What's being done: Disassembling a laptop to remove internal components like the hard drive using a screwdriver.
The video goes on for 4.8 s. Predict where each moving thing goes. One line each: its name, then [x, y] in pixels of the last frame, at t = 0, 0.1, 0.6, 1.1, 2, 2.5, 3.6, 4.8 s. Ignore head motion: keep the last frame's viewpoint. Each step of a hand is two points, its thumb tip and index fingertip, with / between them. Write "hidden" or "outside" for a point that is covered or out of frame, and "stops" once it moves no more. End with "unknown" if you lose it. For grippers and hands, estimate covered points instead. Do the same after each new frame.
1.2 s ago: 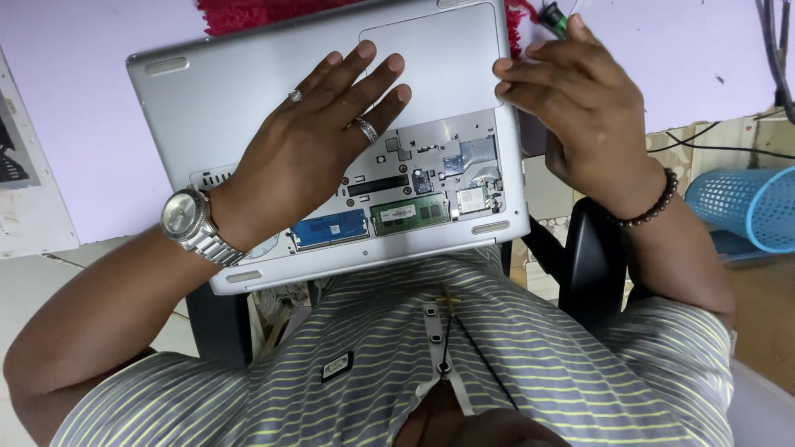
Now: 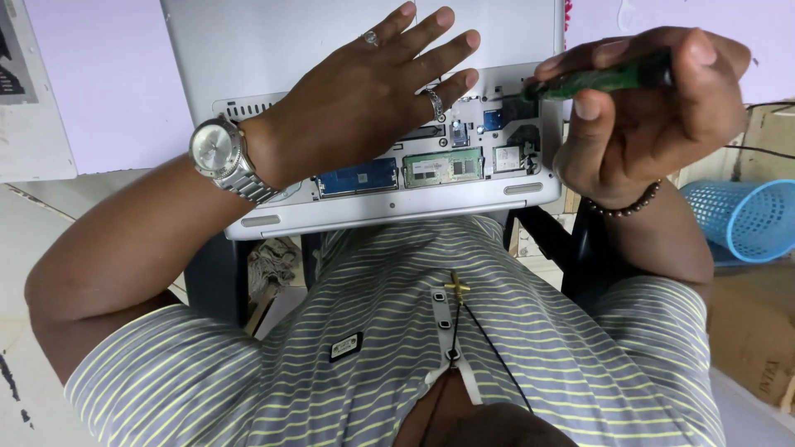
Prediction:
green and black screwdriver: [596, 79] [592, 74] [598, 74] [580, 75] [583, 80] [546, 70] [546, 68] [534, 86]
left hand: [411, 98]/[472, 78] [409, 95]/[471, 78] [407, 97]/[471, 78] [405, 97]/[469, 76] [413, 100]/[470, 78] [419, 92]/[469, 76] [426, 83]/[486, 80] [417, 77]/[497, 86]
right hand: [604, 90]/[697, 41] [598, 86]/[685, 43] [603, 82]/[694, 32] [593, 84]/[671, 43] [597, 88]/[672, 56] [542, 76]/[552, 51] [503, 89]/[523, 59] [486, 116]/[538, 69]

